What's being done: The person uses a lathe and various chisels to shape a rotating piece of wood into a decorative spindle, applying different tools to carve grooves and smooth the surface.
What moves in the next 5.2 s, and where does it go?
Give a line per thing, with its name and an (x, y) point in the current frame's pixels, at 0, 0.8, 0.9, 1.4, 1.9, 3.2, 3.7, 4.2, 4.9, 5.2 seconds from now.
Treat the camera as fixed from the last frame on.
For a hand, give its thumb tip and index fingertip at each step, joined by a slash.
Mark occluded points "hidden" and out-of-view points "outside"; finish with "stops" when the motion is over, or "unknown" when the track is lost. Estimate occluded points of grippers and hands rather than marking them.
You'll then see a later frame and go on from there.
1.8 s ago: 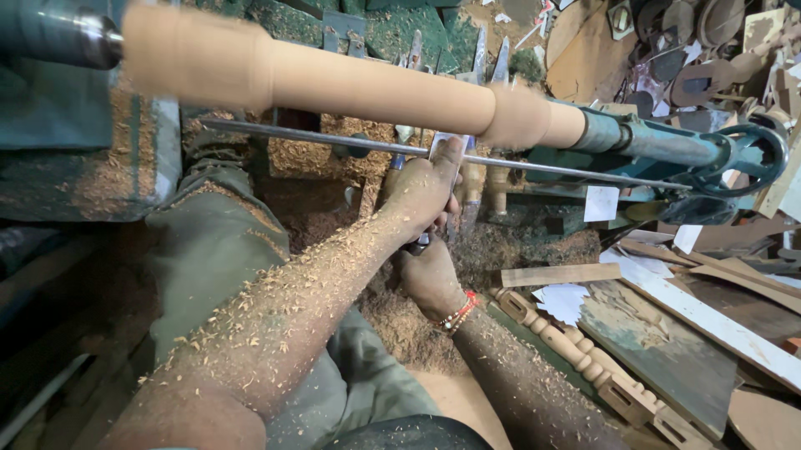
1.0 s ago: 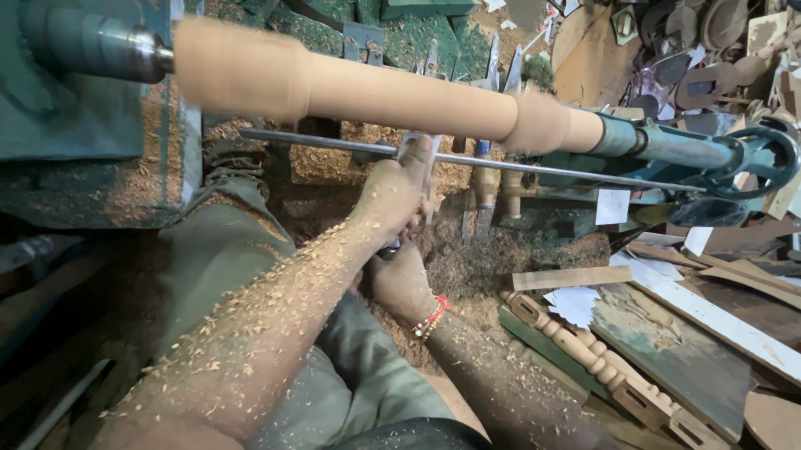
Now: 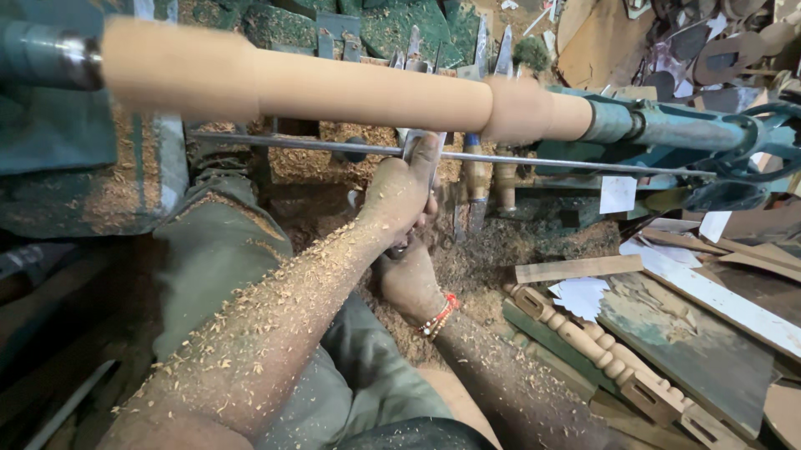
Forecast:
short wide chisel with dark handle: (409, 200) (431, 197) (432, 194) (429, 194) (409, 199) (350, 187) (333, 184) (331, 183) (335, 187) (348, 189)
left hand: (433, 136)/(432, 192) (456, 133)/(457, 190) (458, 133)/(458, 190) (450, 131)/(456, 179) (428, 126)/(441, 158) (368, 118)/(386, 138) (351, 122)/(366, 93) (351, 125)/(371, 111) (352, 127)/(373, 143) (376, 127)/(374, 183)
right hand: (372, 247)/(373, 241) (393, 253)/(394, 249) (395, 251)/(392, 256) (388, 252)/(384, 257) (371, 249)/(365, 254) (310, 240)/(318, 215) (294, 242)/(289, 248) (283, 238)/(283, 226) (293, 242)/(290, 238) (307, 244)/(316, 225)

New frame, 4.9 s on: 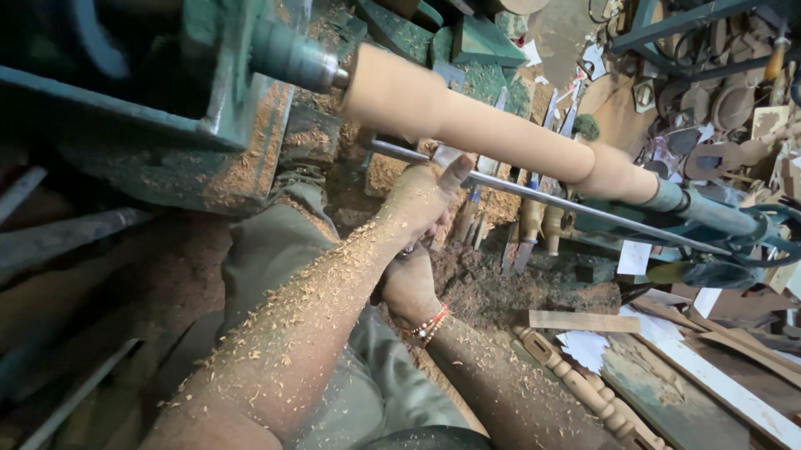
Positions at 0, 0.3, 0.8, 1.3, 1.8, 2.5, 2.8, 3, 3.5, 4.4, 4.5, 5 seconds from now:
short wide chisel with dark handle: (424, 207) (431, 212) (452, 224) (478, 229) (500, 241) (472, 423) (492, 417) (504, 388) (547, 305) (548, 265) stops
left hand: (468, 161)/(461, 177) (476, 164)/(451, 210) (500, 179)/(486, 193) (525, 187)/(510, 212) (533, 213)/(507, 245) (145, 299)/(117, 301) (46, 357)/(26, 359) (142, 282)/(137, 254) (561, 282)/(540, 291) (570, 224)/(564, 246) (572, 222)/(563, 252) (588, 222)/(569, 258)
right hand: (372, 250)/(368, 246) (382, 254)/(392, 239) (408, 259)/(405, 259) (434, 269)/(444, 254) (460, 287)/(458, 289) (489, 417)/(486, 404) (490, 412)/(488, 401) (494, 411)/(492, 402) (519, 352)/(520, 344) (513, 289)/(516, 286) stops

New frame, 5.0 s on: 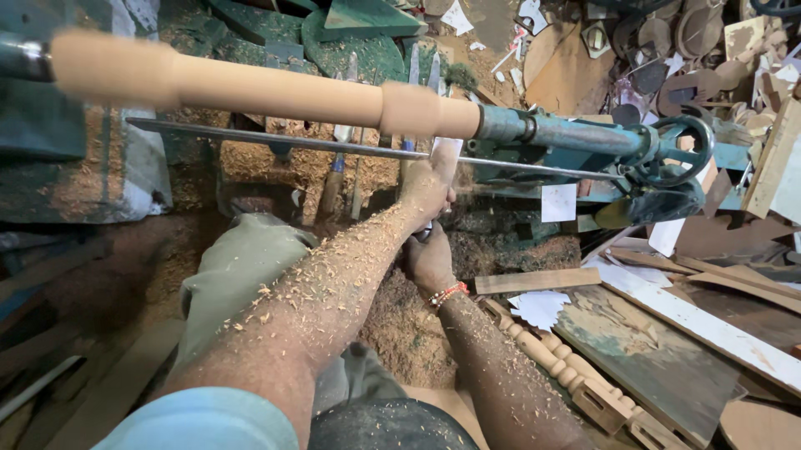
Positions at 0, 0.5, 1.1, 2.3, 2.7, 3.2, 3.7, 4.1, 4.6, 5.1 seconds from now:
short wide chisel with dark handle: (433, 195) (441, 193) (442, 193) (434, 193) (439, 193) (450, 192) (450, 191) (443, 192) stops
left hand: (452, 144)/(450, 187) (453, 147)/(455, 189) (452, 146)/(443, 146) (446, 141)/(447, 175) (451, 148)/(452, 183) (462, 143)/(463, 191) (456, 145)/(445, 172) (457, 147)/(416, 131) (453, 140)/(453, 145) (462, 151)/(461, 151)
right hand: (401, 228)/(410, 224) (409, 228)/(419, 222) (409, 228)/(416, 225) (401, 226)/(410, 224) (406, 224)/(412, 226) (418, 233)/(425, 229) (418, 233)/(425, 230) (409, 223)/(417, 224) (397, 223)/(403, 226) (401, 225)/(405, 229)

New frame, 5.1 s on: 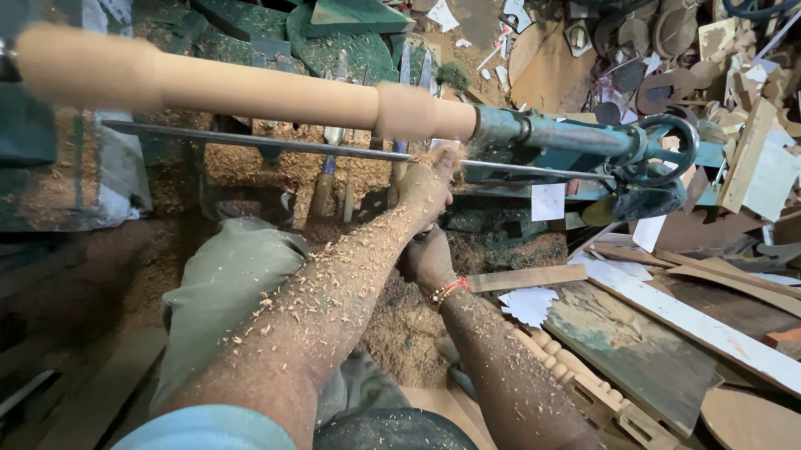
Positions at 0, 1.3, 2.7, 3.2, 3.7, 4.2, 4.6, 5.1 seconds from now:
short wide chisel with dark handle: (431, 198) (406, 209) hidden hidden hidden hidden hidden hidden
wide flat chisel with long wooden handle: hidden (438, 157) (438, 157) (438, 157) (444, 171) (442, 252) (441, 234) (436, 229)
left hand: (456, 155)/(455, 154) (420, 245)/(418, 238) (419, 228)/(410, 222) (412, 230)/(409, 223) (420, 227)/(407, 221) (442, 232)/(406, 226) (449, 169)/(451, 197) (445, 156)/(454, 187)
right hand: (394, 230)/(397, 233) (398, 249)/(409, 248) (433, 207)/(430, 188) (432, 187)/(453, 173) (438, 221)/(462, 199) (433, 318)/(449, 288) (415, 304)/(444, 269) (404, 292)/(425, 260)

